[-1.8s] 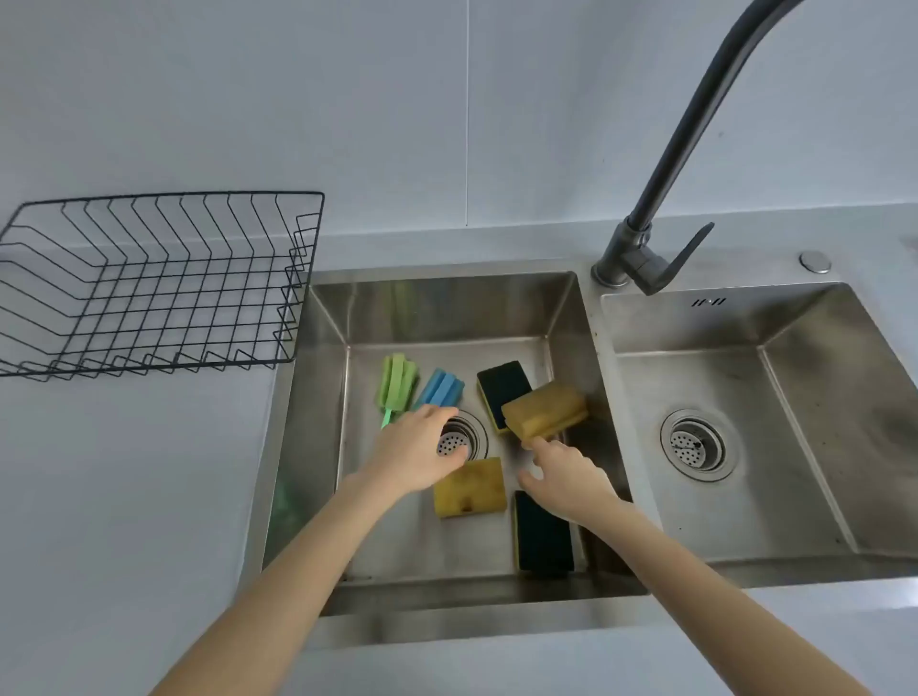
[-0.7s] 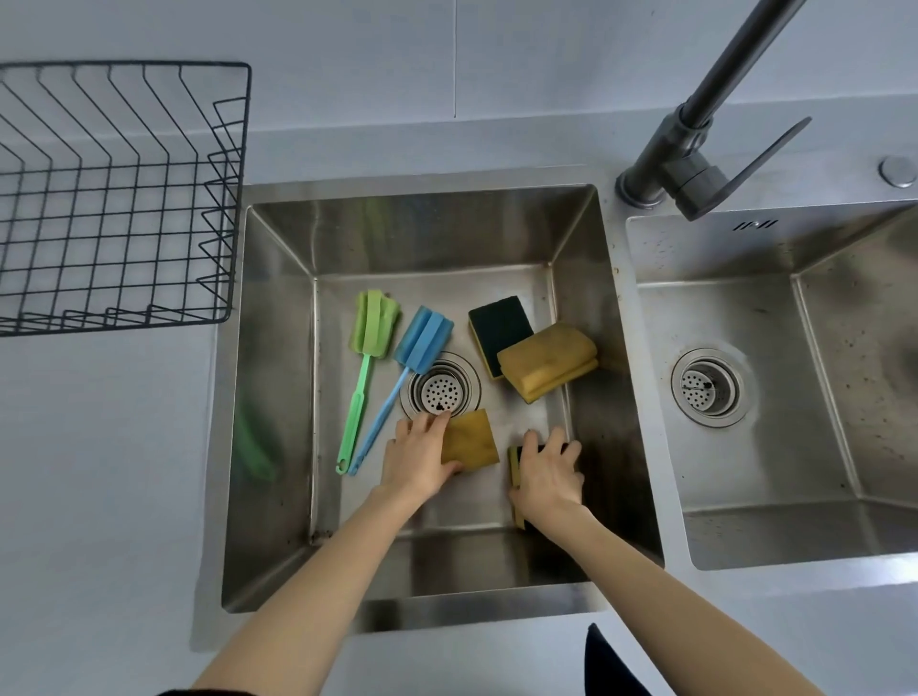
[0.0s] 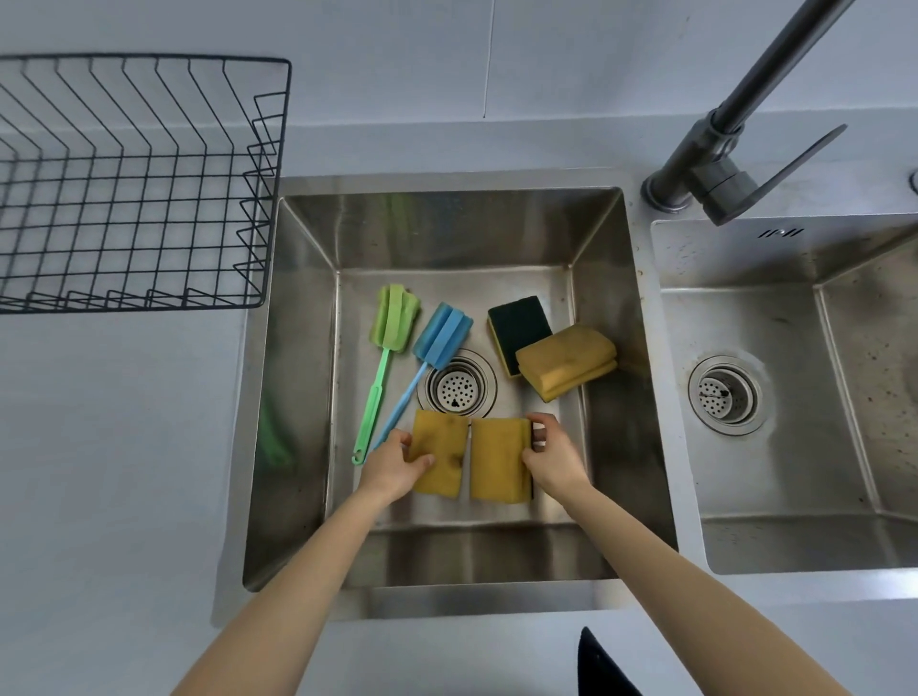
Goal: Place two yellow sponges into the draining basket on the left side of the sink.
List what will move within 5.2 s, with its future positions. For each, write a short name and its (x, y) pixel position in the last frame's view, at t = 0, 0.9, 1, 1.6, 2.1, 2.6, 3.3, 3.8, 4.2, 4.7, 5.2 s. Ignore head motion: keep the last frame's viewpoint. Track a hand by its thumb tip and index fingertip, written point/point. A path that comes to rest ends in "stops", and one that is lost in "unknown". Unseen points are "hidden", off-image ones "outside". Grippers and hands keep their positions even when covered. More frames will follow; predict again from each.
yellow sponge with dark stain: (438, 453) (440, 452) (435, 452) (408, 426) (356, 395) (214, 330) (47, 229) (49, 218) (60, 206) (84, 184) (177, 174)
yellow sponge with green backing: (501, 459) (508, 457) (510, 457) (510, 433) (490, 390) (394, 287) (186, 104) (191, 141) (213, 166) (221, 166) (226, 170)
left hand: (434, 453)/(410, 439) (436, 454)/(411, 433) (433, 453)/(409, 434) (398, 433)/(376, 411) (326, 411)/(309, 380) (146, 359)/(168, 324) outside outside outside outside/(8, 161) (114, 144)/(112, 154)
right hand: (527, 446)/(528, 412) (515, 448)/(537, 431) (520, 447)/(539, 431) (523, 423)/(546, 399) (509, 372)/(525, 352) (416, 265)/(435, 249) (175, 66)/(230, 77) (206, 111)/(197, 102) (237, 117)/(222, 108) (226, 198)/(182, 139) (229, 195)/(189, 141)

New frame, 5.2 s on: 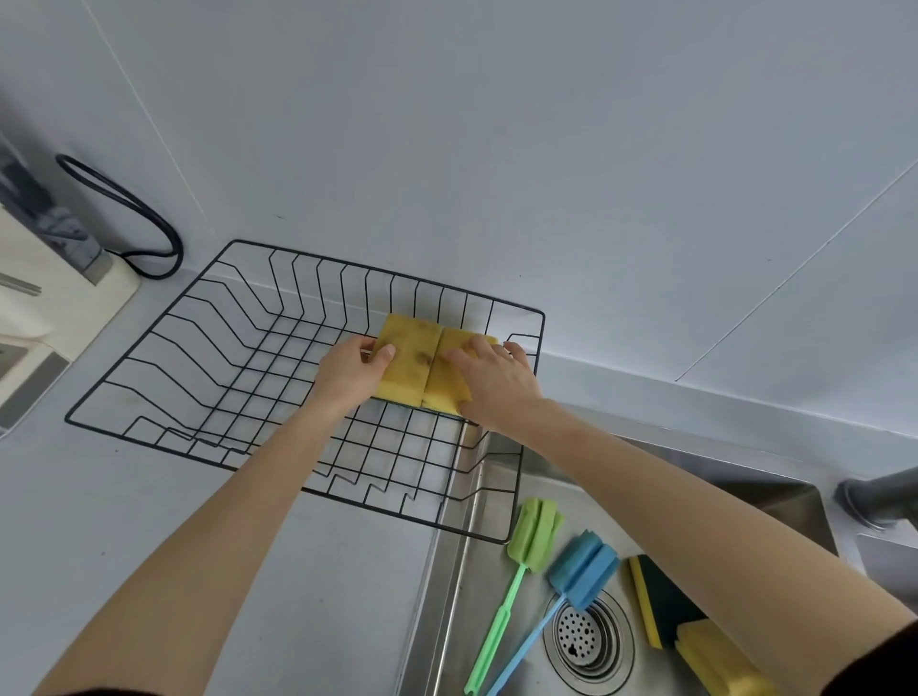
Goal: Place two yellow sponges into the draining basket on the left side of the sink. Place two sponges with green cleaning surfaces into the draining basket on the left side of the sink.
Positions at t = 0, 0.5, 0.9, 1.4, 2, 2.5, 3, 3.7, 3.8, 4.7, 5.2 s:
yellow sponge with dark green scouring pad: (663, 600) (663, 600) (663, 600) (663, 600) (663, 600) (663, 600) (663, 600) (670, 585) (672, 587) (680, 582) (710, 640)
yellow sponge with olive-brown scouring pad: (720, 660) (720, 660) (720, 660) (720, 660) (720, 660) (720, 660) (741, 654) (723, 642) (727, 642) (799, 639) (812, 650)
left hand: (393, 342)/(374, 340) (421, 366)/(382, 324) (425, 369)/(386, 325) (492, 395)/(466, 341) (704, 572)/(668, 497) (731, 646)/(694, 585) (692, 630)/(661, 605) (669, 591)/(640, 589) (672, 595)/(643, 590) (665, 575)/(648, 574) (715, 637)/(669, 584)
right hand: (461, 400)/(442, 348) (461, 399)/(444, 348) (464, 400)/(460, 341) (598, 470)/(596, 398) (816, 666)/(810, 581) outside (734, 651)/(744, 681) (723, 638)/(740, 653) (727, 637)/(744, 652) (796, 654)/(831, 646) (810, 678)/(841, 650)

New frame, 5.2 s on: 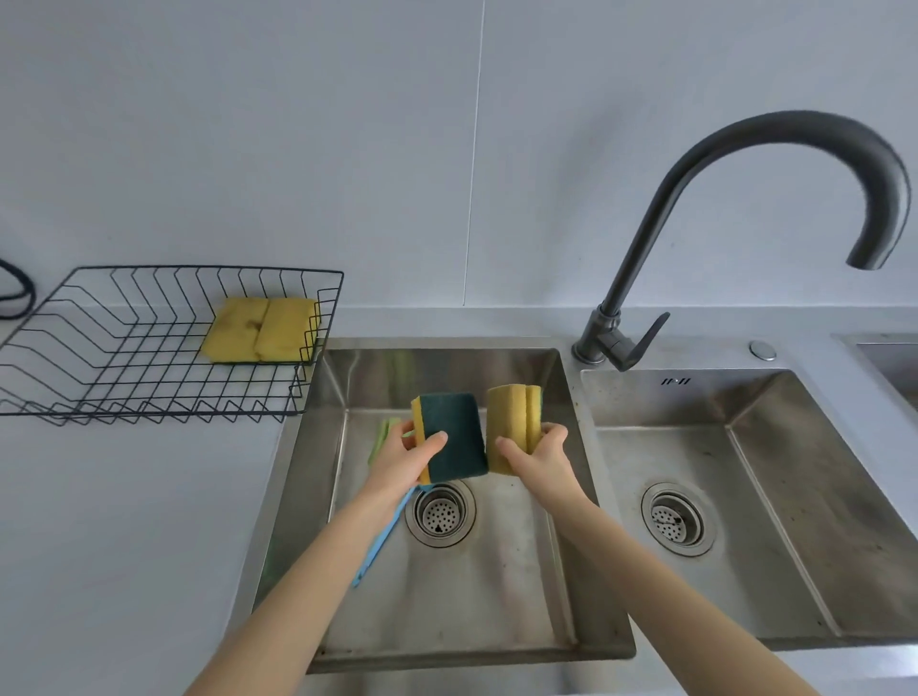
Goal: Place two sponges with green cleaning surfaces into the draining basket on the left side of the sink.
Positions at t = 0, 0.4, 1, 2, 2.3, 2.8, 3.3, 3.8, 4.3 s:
yellow sponge with dark green scouring pad: (450, 438) (448, 443) (418, 440) (201, 339) (155, 339) (102, 326) (81, 333) (86, 338) (94, 334)
yellow sponge with olive-brown scouring pad: (514, 426) (507, 429) (469, 424) (332, 342) (277, 320) (206, 309) (167, 313) (167, 328) (177, 330)
left hand: (446, 430)/(430, 417) (426, 423)/(430, 423) (410, 428)/(418, 429) (181, 309)/(186, 326) (129, 311)/(134, 327) (83, 298)/(82, 318) (62, 309)/(60, 326) (66, 315)/(66, 331) (77, 309)/(68, 326)
right hand: (496, 433)/(533, 422) (487, 442)/(524, 427) (447, 440)/(486, 422) (326, 338)/(353, 339) (268, 312)/(299, 318) (203, 291)/(237, 302) (157, 303)/(200, 296) (152, 339)/(164, 305) (163, 362)/(151, 321)

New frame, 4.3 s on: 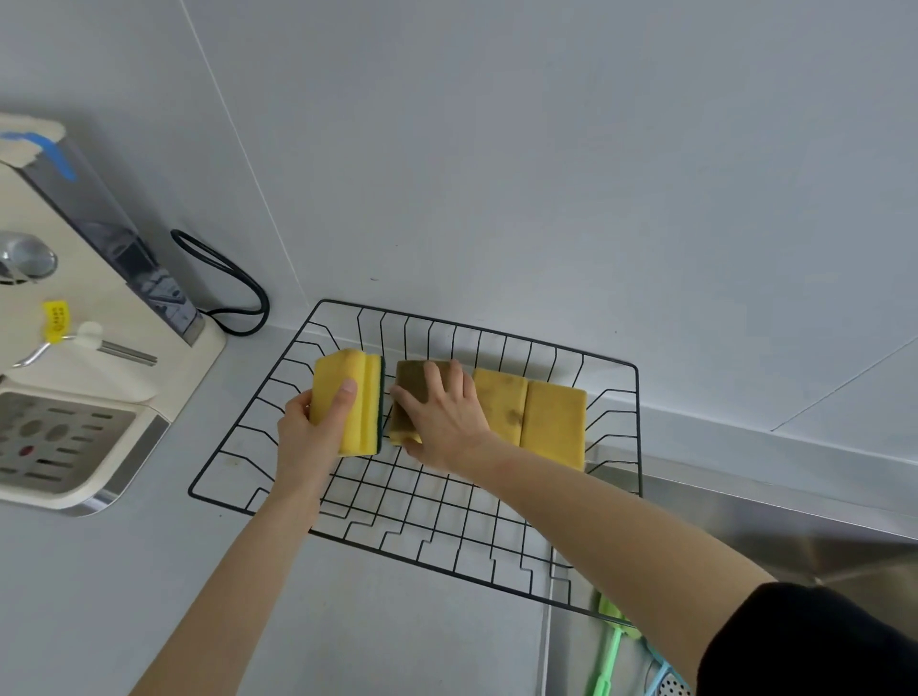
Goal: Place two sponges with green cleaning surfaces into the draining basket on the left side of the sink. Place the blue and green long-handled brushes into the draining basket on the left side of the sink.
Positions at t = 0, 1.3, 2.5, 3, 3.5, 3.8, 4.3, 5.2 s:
yellow sponge with dark green scouring pad: (349, 403) (389, 380) (374, 388) stops
left hand: (346, 378)/(319, 382) (406, 382)/(362, 346) (432, 389)/(402, 346) (555, 424)/(506, 339) (743, 563)/(686, 446) (797, 623)/(746, 509) (754, 668)/(715, 579) outside/(633, 678)
right hand: (405, 441)/(395, 383) (409, 437)/(433, 361) (482, 454)/(492, 366) (615, 501)/(639, 390) (781, 623)/(793, 500) (818, 657)/(818, 541) (777, 681)/(765, 581) (702, 663)/(663, 592)

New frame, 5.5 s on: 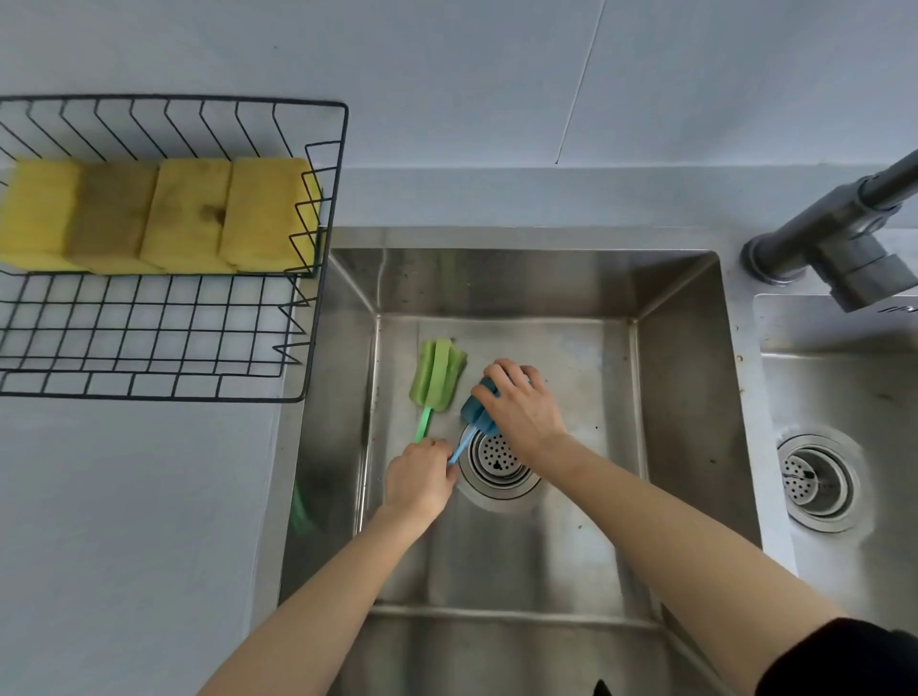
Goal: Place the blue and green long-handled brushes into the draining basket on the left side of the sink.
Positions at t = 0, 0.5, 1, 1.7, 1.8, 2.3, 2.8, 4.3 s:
blue long-handled sponge brush: (468, 435) (496, 436) (528, 446) (543, 495) (543, 505) (521, 425) (470, 344) (322, 243)
left hand: (453, 454)/(447, 451) (446, 461)/(444, 452) (444, 459)/(448, 443) (463, 479)/(443, 414) (465, 481)/(430, 391) (494, 515)/(444, 397) (393, 451)/(335, 336) (263, 299)/(235, 236)
right hand: (511, 442)/(487, 401) (560, 443)/(545, 402) (583, 448)/(588, 384) (515, 464)/(504, 430) (535, 459)/(531, 439) (571, 373)/(565, 366) (722, 151)/(685, 134) (401, 179)/(398, 172)

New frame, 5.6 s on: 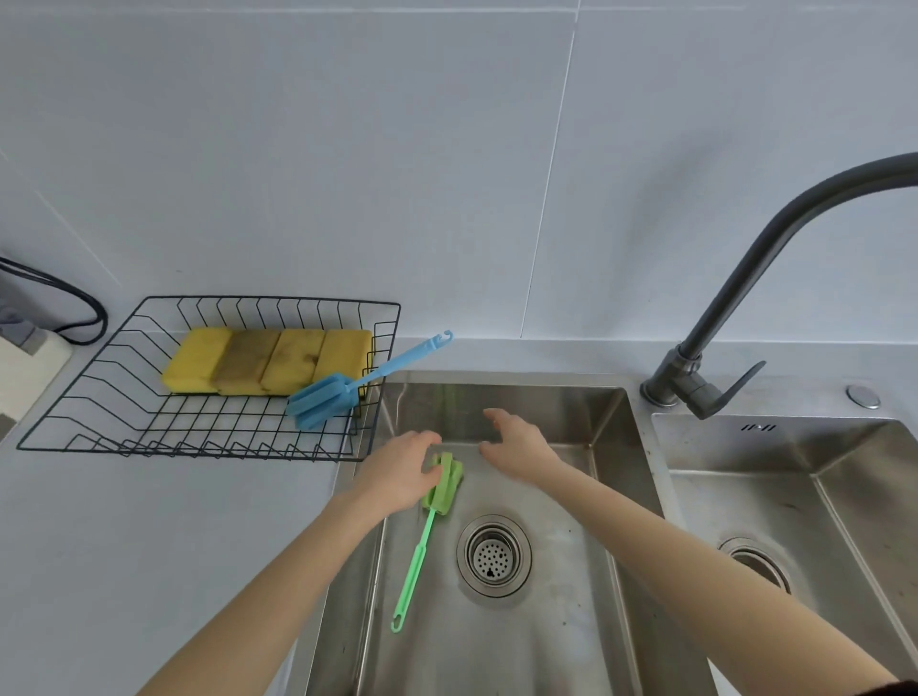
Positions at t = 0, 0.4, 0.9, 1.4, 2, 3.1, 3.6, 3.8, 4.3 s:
green long-handled sponge brush: (426, 532) (426, 532) (429, 532) (444, 537) (479, 496) (446, 452) (459, 441) (439, 427) (368, 384)
left hand: (444, 459)/(443, 427) (430, 518)/(422, 491) (428, 557)/(418, 543) (441, 552)/(437, 550) (475, 520)/(473, 513) (461, 492)/(408, 419) (400, 462)/(389, 409) (377, 451)/(361, 404) (310, 412)/(295, 368)
right hand: (481, 442)/(486, 405) (461, 481)/(470, 457) (436, 486)/(458, 472) (451, 483)/(467, 471) (493, 463)/(498, 455) (526, 501)/(521, 514) (536, 459)/(525, 473) (527, 424)/(520, 432) (445, 349)/(436, 354)

